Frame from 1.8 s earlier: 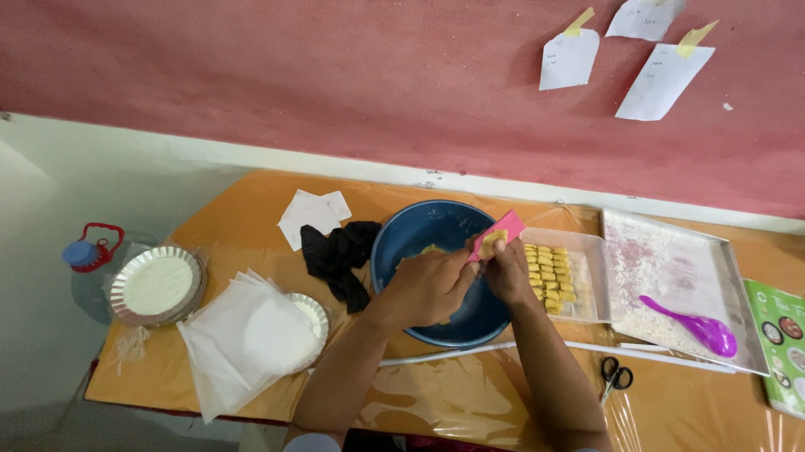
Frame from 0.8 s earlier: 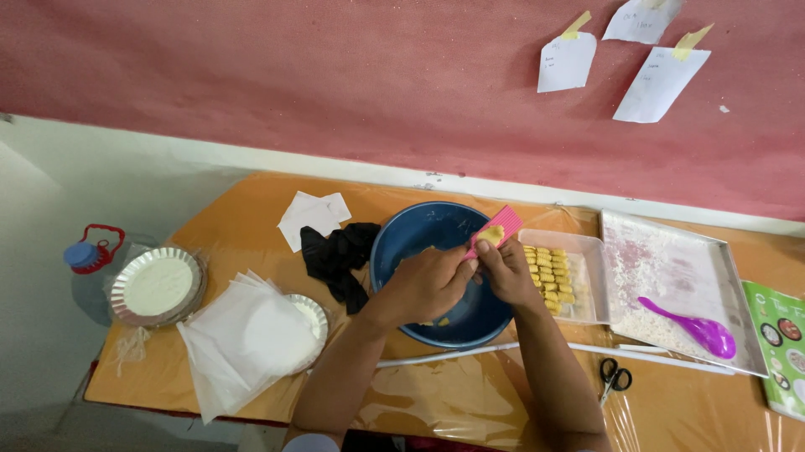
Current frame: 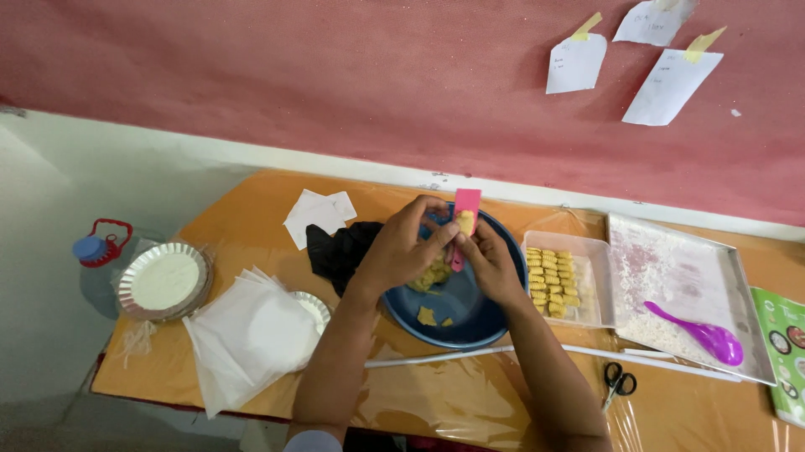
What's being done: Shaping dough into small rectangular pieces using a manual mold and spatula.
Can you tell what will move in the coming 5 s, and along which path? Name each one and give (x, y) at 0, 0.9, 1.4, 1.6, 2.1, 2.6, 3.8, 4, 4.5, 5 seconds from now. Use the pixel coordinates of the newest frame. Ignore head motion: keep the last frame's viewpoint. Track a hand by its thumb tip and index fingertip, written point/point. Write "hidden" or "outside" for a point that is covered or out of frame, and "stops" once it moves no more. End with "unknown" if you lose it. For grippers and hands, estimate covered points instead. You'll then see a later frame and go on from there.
pink ridged paddle mold: (464, 223) (455, 230) (454, 232) (452, 231) (460, 228) (462, 226) (483, 216) (494, 214) (512, 212) (527, 240)
small piece of yellow dough: (465, 222) (455, 229) (453, 229) (450, 229) (460, 227) (462, 226) (482, 213) (495, 211) (512, 213) (527, 242)
left hand: (457, 228)/(447, 207) (468, 232)/(459, 223) (466, 232)/(454, 227) (466, 232)/(453, 230) (467, 229)/(461, 216) (466, 235)/(457, 228) (484, 390)/(555, 323) (468, 326)/(513, 272) (492, 249)/(493, 250) (485, 259)/(480, 275)
right hand: (456, 238)/(453, 238) (455, 247)/(447, 247) (451, 248)/(446, 254) (449, 250)/(444, 257) (461, 246)/(449, 250) (481, 235)/(452, 241) (502, 219)/(476, 210) (508, 223)/(487, 212) (508, 231)/(497, 227) (520, 237)/(500, 254)

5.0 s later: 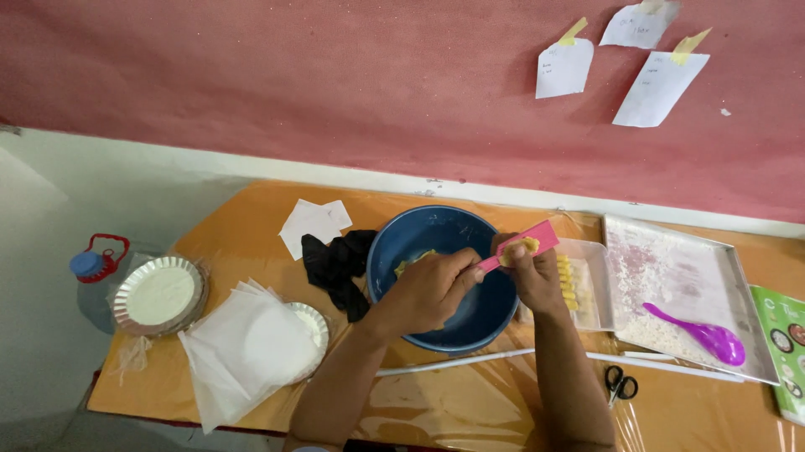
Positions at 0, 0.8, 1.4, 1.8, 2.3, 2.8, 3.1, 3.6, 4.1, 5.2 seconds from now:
pink ridged paddle mold: (521, 246) (514, 239) (493, 225) (488, 220) (485, 217) (482, 220) stops
small piece of yellow dough: (521, 247) (514, 240) (493, 226) (487, 221) (484, 219) (481, 222) (480, 225) stops
left hand: (479, 266)/(474, 282) (477, 266)/(471, 279) (460, 247)/(456, 265) (458, 240)/(452, 257) (455, 237)/(456, 253) (456, 242)/(454, 256) (454, 244)/(454, 253) (455, 245)/(454, 256) (455, 242)/(455, 252) (455, 238)/(453, 252)
right hand: (514, 243)/(495, 260) (501, 240)/(501, 263) (485, 232)/(479, 253) (489, 223)/(474, 244) (479, 217)/(470, 238) (474, 217)/(470, 241) (479, 217)/(475, 235) (485, 220)/(479, 238) (484, 221)/(479, 237) (498, 213)/(485, 229)

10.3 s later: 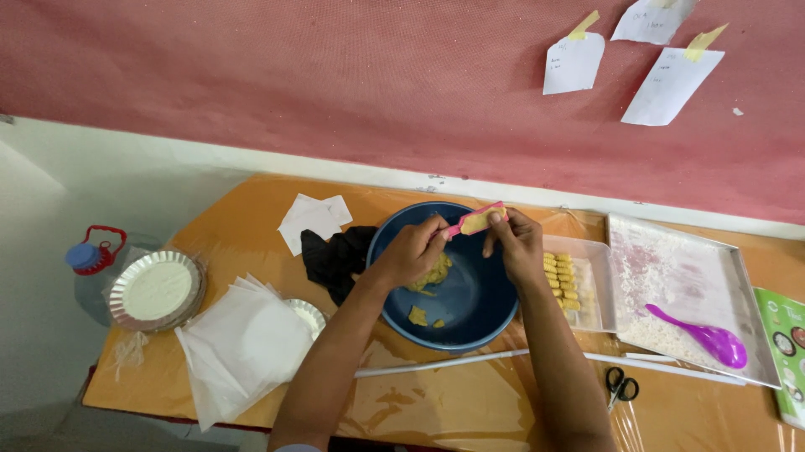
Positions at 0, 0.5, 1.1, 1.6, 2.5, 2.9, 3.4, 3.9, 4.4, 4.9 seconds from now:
pink ridged paddle mold: (478, 220) (478, 221) (480, 223) (481, 221) (473, 220) (473, 219) (475, 220) (472, 213) (465, 203) (446, 184)
small piece of yellow dough: (479, 221) (479, 222) (480, 226) (483, 221) (474, 221) (476, 220) (477, 220) (474, 213) (467, 203) (447, 183)
left hand: (444, 232)/(445, 243) (446, 234)/(446, 241) (448, 233)/(448, 243) (447, 233)/(446, 242) (445, 224)/(448, 238) (444, 221)/(449, 235) (442, 221)/(448, 236) (438, 218)/(445, 235) (434, 210)/(441, 227) (416, 202)/(428, 214)
right hand: (494, 213)/(486, 215) (495, 213)/(487, 220) (497, 212)/(491, 215) (509, 211)/(494, 213) (495, 211)/(500, 209) (501, 209)/(502, 209) (505, 208)/(502, 211) (506, 203)/(505, 205) (497, 208)/(499, 205) (468, 223)/(475, 211)

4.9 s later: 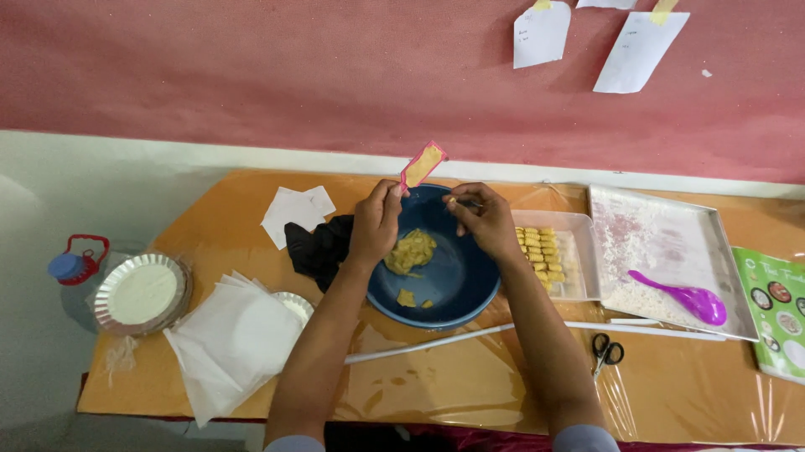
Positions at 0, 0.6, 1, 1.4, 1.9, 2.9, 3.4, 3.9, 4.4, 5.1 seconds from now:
pink ridged paddle mold: (423, 166) (422, 166) (432, 174) (455, 199) stops
small piece of yellow dough: (424, 164) (423, 165) (434, 173) (456, 200) (455, 201) (464, 206) (465, 206) (460, 200) stops
left hand: (394, 186)/(408, 197) (396, 187)/(409, 194) (403, 189)/(415, 204) (425, 203)/(427, 223) (424, 202)/(429, 221) (430, 210)/(434, 224) stops
right hand: (449, 203)/(455, 192) (438, 221)/(443, 215) (462, 198)/(455, 193) (471, 193)/(464, 195) (474, 191)/(464, 192) (460, 201)/(461, 193) (488, 188)/(463, 194) (462, 196)/(453, 212) (470, 191)/(461, 202) (474, 190)/(464, 202)

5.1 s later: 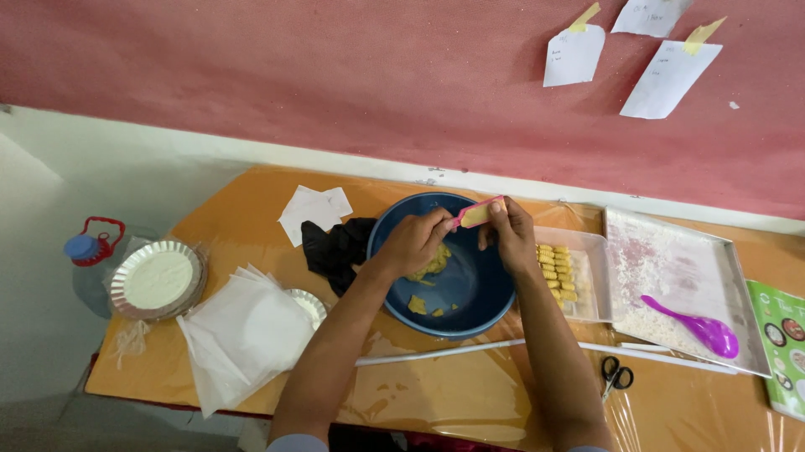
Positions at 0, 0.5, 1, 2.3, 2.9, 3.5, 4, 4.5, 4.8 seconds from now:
small piece of yellow dough: (479, 215) (480, 213) (492, 207) (486, 204) (495, 211) (499, 212) (492, 211) stops
left hand: (451, 216)/(451, 232) (451, 217)/(451, 232) (456, 239)/(462, 242) (456, 236)/(465, 239) (464, 242)/(472, 243) (465, 243)/(471, 247) (462, 240)/(468, 244) stops
right hand: (494, 202)/(484, 214) (506, 201)/(482, 215) (482, 210)/(474, 241) (476, 225)/(469, 233) (476, 222)/(471, 239) (480, 218)/(478, 241) (489, 212)/(476, 239) (482, 213)/(470, 238) (476, 219)/(471, 240)

